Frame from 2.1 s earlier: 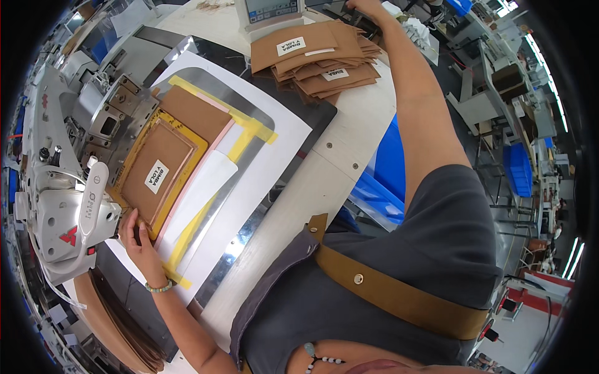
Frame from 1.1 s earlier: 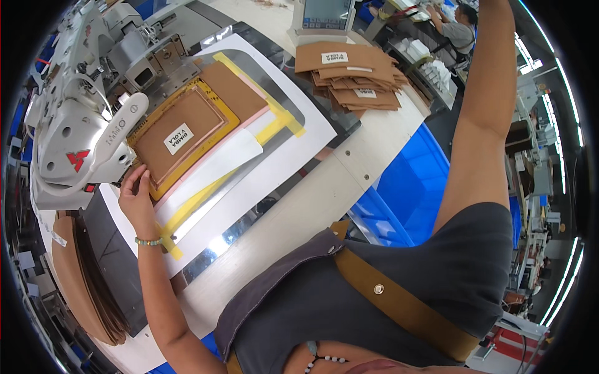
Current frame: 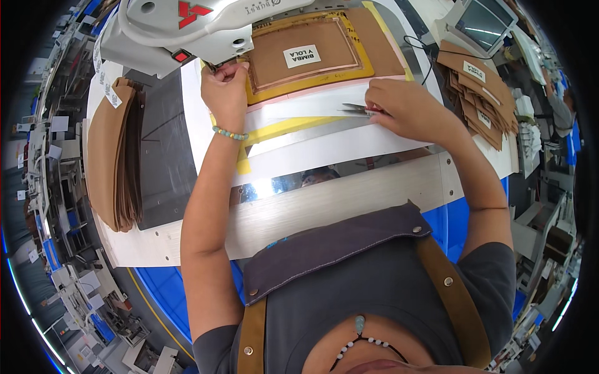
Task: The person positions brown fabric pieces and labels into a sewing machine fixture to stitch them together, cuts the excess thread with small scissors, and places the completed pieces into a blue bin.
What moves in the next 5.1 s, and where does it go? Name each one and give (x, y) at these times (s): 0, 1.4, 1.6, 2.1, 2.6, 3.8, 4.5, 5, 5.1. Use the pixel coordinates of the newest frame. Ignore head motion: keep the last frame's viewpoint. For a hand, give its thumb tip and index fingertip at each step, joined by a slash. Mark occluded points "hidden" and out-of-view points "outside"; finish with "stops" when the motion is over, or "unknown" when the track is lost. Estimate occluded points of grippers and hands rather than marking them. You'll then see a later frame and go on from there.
small red and black thread scissors: (363, 110) (259, 60) (257, 59) (427, 24) (512, 41) (508, 41) (509, 40) (415, 56) (401, 65)
left hand: (245, 65)/(228, 64) (247, 64)/(229, 61) (245, 64)/(226, 62) (214, 77)/(209, 71) (180, 113)/(179, 105) (195, 117)/(191, 106) (206, 115)/(202, 100) (216, 100)/(210, 82) (216, 104)/(210, 87)
right hand: (372, 118)/(374, 103) (266, 66)/(270, 53) (262, 66)/(265, 55) (490, 8)/(489, 8) (498, 36)/(502, 48) (499, 34)/(499, 38) (500, 34)/(503, 42) (416, 52)/(404, 33) (403, 58)/(387, 43)

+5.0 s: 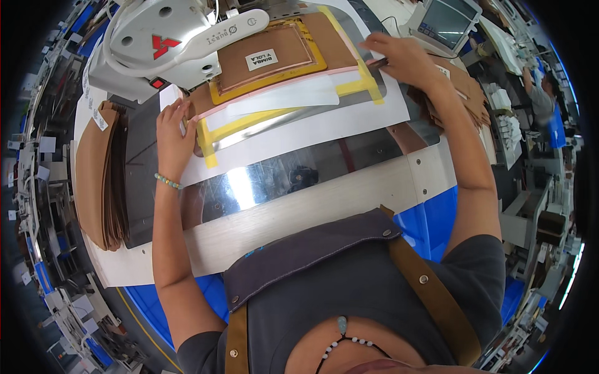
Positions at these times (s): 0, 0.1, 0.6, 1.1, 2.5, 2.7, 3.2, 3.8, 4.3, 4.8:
small red and black thread scissors: (378, 64) (365, 73) (350, 76) (357, 80) (349, 79) (348, 157) (229, 97) hidden hidden hidden
brown fabric panel with white label: (264, 56) (264, 56) (264, 56) (264, 56) (268, 64) (285, 96) (190, 164) (160, 192) (144, 316) (150, 338)
left hand: (193, 120)/(187, 103) (193, 124)/(187, 108) (266, 145)/(271, 132) (292, 142)/(297, 117) (306, 96)/(319, 95) (267, 85)/(286, 83) (160, 176)/(156, 166) (108, 216)/(107, 205) (142, 341)/(138, 338) outside/(130, 365)
right hand: (378, 59)/(365, 43) (366, 67)/(350, 54) (361, 63)/(353, 62) (365, 66)/(351, 62) (357, 76)/(348, 70) (338, 135)/(323, 127) (230, 104)/(231, 92) (319, 31)/(306, 16) outside outside

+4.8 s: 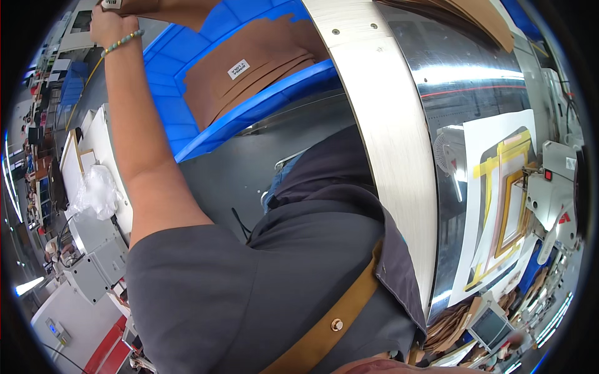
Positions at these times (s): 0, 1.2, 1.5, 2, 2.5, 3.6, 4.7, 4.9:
brown fabric panel with white label: (168, 9) (210, 32) (276, 40) (249, 57) (244, 50) (254, 67) hidden hidden
left hand: (97, 2)/outside (199, 43)/(201, 37) (241, 50)/(257, 49) (223, 97)/(221, 74) (210, 68)/(211, 71) (220, 111)/(215, 110) (481, 198)/(494, 194) (482, 196)/(491, 192)
right hand: (523, 315)/(529, 314) (505, 305)/(510, 304) (474, 346)/(478, 346) (491, 332)/(495, 330) (546, 292)/(549, 288) (540, 284)/(545, 278) (486, 222)/(494, 214) (489, 216)/(491, 216)

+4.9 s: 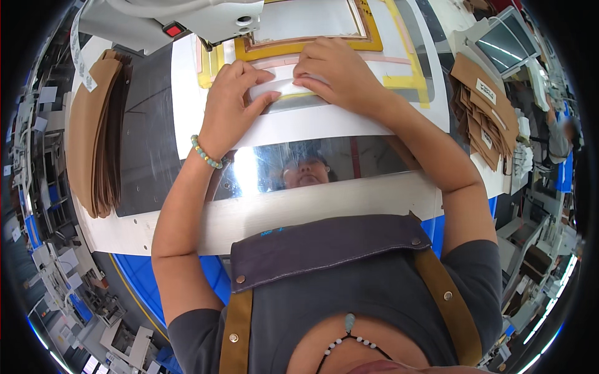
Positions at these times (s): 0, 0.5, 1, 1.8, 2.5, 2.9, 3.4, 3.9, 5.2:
brown fabric panel: (88, 135) (88, 135) (88, 135) (88, 135) (88, 135) (88, 135) (88, 135) (80, 139) (146, 101)
left hand: (273, 97)/(269, 80) (256, 90)/(248, 73) (264, 96)/(244, 61) (259, 93)/(243, 56) (260, 91)/(244, 58) (265, 87)/(247, 57) (191, 86)/(173, 61) (107, 100)/(103, 95) (162, 139)/(162, 129)
right hand: (299, 83)/(302, 77) (327, 27)/(325, 28) (293, 37)/(292, 35) (349, 32)/(353, 32) (358, 34)/(358, 41) (323, 31)/(298, 30) (349, 28)/(319, 18) (371, 19)/(353, 11) (225, 89)/(222, 87)

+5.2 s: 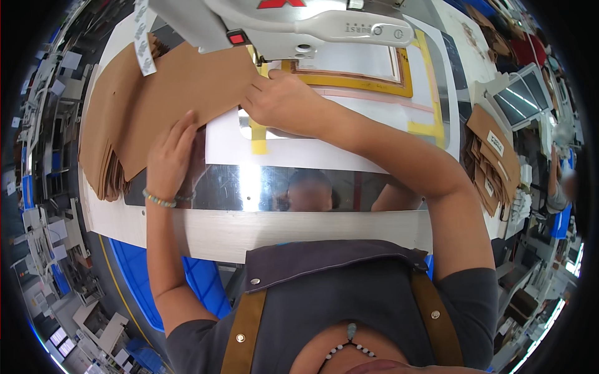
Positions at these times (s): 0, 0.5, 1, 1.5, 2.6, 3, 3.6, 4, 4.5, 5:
brown fabric panel: (183, 98) (248, 78) (353, 60) (365, 61) (332, 58) stops
small white printed label: hidden hidden hidden hidden hidden (488, 138) (345, 54) (333, 59) stops
left hand: (188, 139)/(190, 129) (170, 126)/(174, 112) (247, 93)/(262, 76) (248, 108)/(260, 84) (243, 108)/(252, 85) (229, 93)/(236, 76) (245, 80)/(256, 64) (277, 69)/(280, 49) (276, 66)/(275, 58) (245, 57)/(244, 41)
right hand: (260, 104)/(258, 102) (335, 108)/(334, 106) (431, 111)/(430, 108) (420, 124)/(428, 103) (465, 113)/(472, 104) (495, 136)/(496, 133) (344, 47)/(335, 42) (332, 51)/(322, 43) (331, 52)/(322, 44) (328, 52)/(317, 45)

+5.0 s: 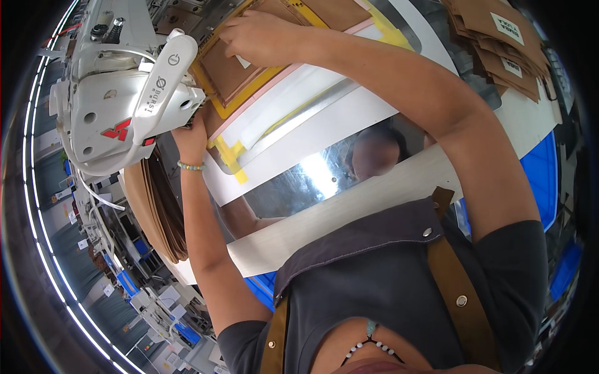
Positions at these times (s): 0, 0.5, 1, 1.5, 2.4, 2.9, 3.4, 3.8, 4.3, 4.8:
small white printed label: (244, 61) (245, 60) (259, 35) stops
left hand: (197, 107)/(187, 97) (210, 83)/(210, 64) (211, 78)/(210, 61) (204, 89)/(206, 73) (199, 88)/(199, 73) (185, 77)/(192, 59) (162, 142)/(146, 125) (150, 138)/(135, 128) (173, 192)/(159, 194) (105, 128)/(89, 116)
right hand: (244, 54)/(233, 56) (240, 58)/(237, 56) (246, 79)/(230, 85) (255, 78)/(237, 83) (252, 76)/(235, 82) (258, 74)/(241, 80) (268, 85)/(259, 90) (272, 99)/(262, 104) (280, 84)/(280, 83) (128, 47)/(133, 40)

